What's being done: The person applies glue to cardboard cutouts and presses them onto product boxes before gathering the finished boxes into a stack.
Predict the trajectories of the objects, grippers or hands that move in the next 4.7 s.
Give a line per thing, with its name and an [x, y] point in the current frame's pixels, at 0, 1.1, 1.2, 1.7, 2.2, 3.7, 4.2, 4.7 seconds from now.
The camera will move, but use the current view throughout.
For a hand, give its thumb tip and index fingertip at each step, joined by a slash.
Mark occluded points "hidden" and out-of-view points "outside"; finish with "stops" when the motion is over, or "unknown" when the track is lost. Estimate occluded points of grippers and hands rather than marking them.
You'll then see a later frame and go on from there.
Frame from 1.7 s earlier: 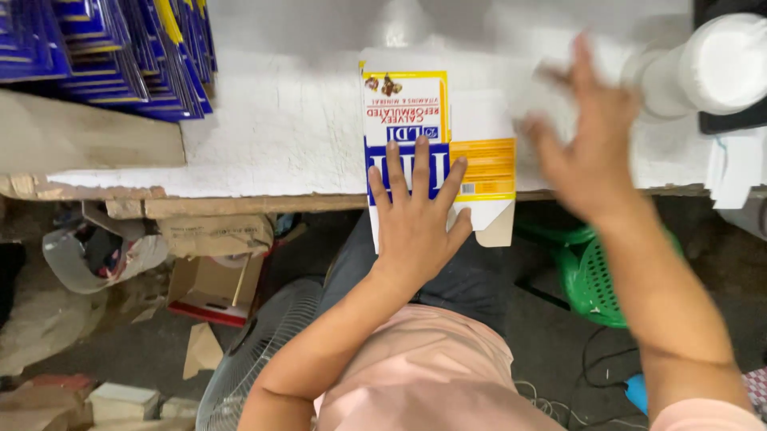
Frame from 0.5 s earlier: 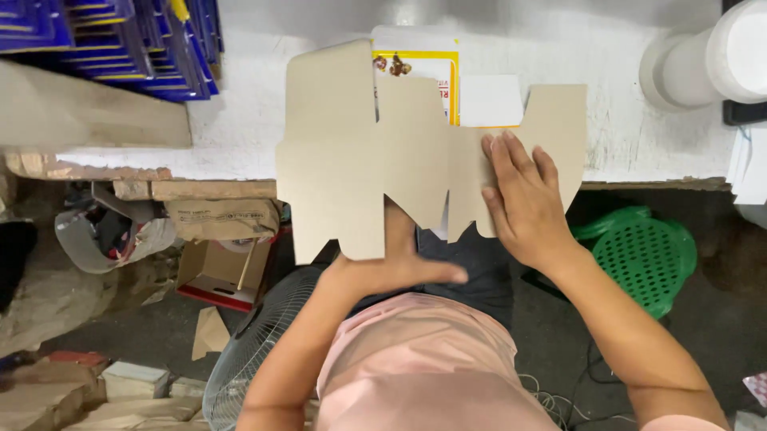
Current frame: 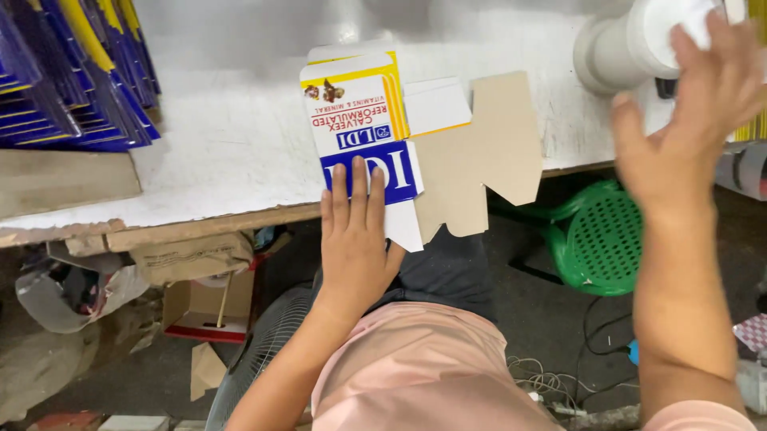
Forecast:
printed LDI cardboard box cutout: [407, 162] [417, 158] [412, 161] [408, 161] [418, 162] [394, 151] [398, 151] [369, 75]
left hand: [401, 235]/[377, 169] [399, 235]/[380, 165] [399, 235]/[379, 166] [400, 237]/[379, 164] [434, 249]/[378, 165] [432, 207]/[419, 154] [434, 208]/[422, 154] [433, 207]/[423, 188]
right hand: [621, 109]/[672, 40] [488, 169]/[469, 146] [462, 172]/[442, 146] [448, 167]/[422, 143] [576, 170]/[562, 120] outside unknown

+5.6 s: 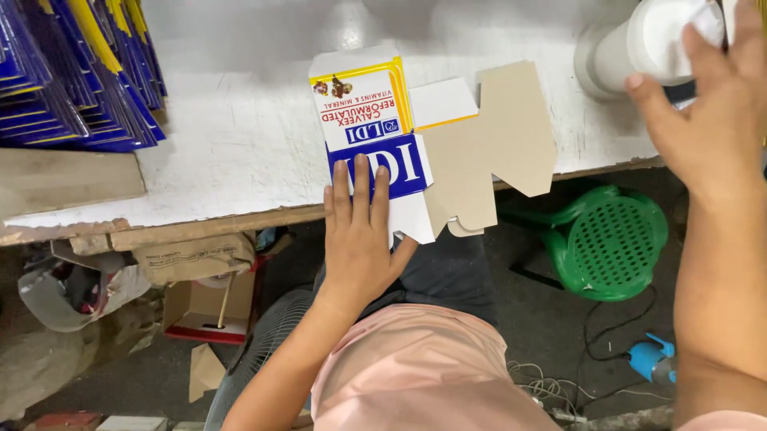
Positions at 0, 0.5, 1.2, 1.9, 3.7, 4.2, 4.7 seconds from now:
printed LDI cardboard box cutout: [417, 156] [417, 152] [406, 159] [412, 159] [394, 147] [433, 109] [433, 109]
left hand: [415, 236]/[379, 171] [414, 234]/[380, 169] [412, 237]/[376, 172] [412, 239]/[377, 171] [434, 202]/[415, 150] [424, 204]/[418, 169] [391, 268]/[363, 211]
right hand: [648, 84]/[697, 39] [654, 78]/[686, 45] [442, 169]/[422, 146] [530, 178]/[513, 151] unknown

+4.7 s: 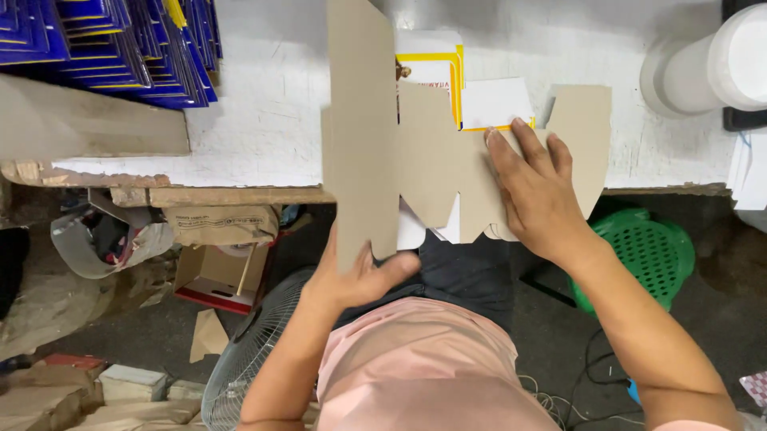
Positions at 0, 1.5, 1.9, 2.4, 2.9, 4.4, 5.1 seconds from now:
printed LDI cardboard box cutout: [446, 162] [461, 153] [453, 149] [458, 145] [452, 141] hidden hidden
left hand: [427, 259]/[405, 199] [458, 240]/[420, 151] [444, 204]/[431, 147] [484, 206]/[481, 150] [481, 202]/[476, 147] [445, 233]/[425, 158] [444, 235]/[424, 158]
right hand: [508, 182]/[497, 134] [578, 185]/[608, 132] [501, 178]/[523, 125] [618, 52]/outside unknown

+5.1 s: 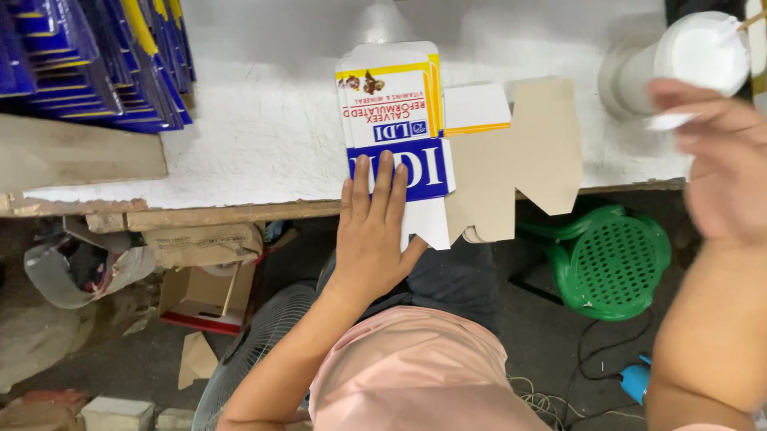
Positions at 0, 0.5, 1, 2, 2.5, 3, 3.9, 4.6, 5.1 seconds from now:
printed LDI cardboard box cutout: [441, 160] [436, 158] [441, 161] [427, 145] [426, 146] [430, 149] [413, 77] hidden hidden
printed LDI cardboard box cutout: hidden hidden hidden hidden hidden hidden [421, 165] [438, 160] [443, 160]
left hand: [423, 238]/[399, 164] [424, 240]/[399, 166] [424, 241]/[399, 166] [465, 209]/[451, 152] [461, 211]/[448, 154] [463, 212]/[449, 154] [404, 241]/[372, 174] [428, 236]/[400, 158] [427, 237]/[399, 160]
right hand: [677, 144]/[663, 124] [472, 173]/[452, 151] [488, 214]/[463, 195] [482, 174]/[519, 103] unknown

